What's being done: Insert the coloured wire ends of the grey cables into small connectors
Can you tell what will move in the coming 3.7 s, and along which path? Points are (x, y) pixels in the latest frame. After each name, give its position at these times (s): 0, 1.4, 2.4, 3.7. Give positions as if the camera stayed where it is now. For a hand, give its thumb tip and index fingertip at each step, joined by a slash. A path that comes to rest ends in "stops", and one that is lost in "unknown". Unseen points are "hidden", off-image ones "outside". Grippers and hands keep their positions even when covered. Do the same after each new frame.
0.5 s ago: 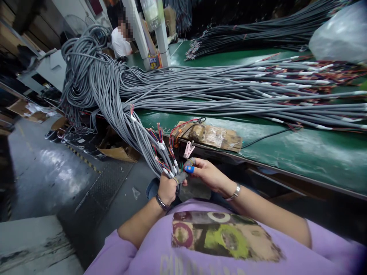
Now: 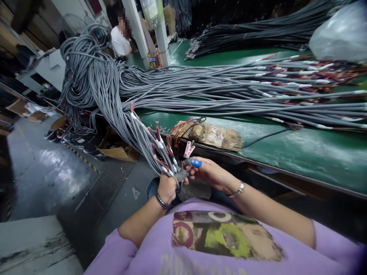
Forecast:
right hand: (190, 163)/(188, 166) (196, 152)/(193, 161) (187, 166)/(190, 170) (198, 141)/(187, 151)

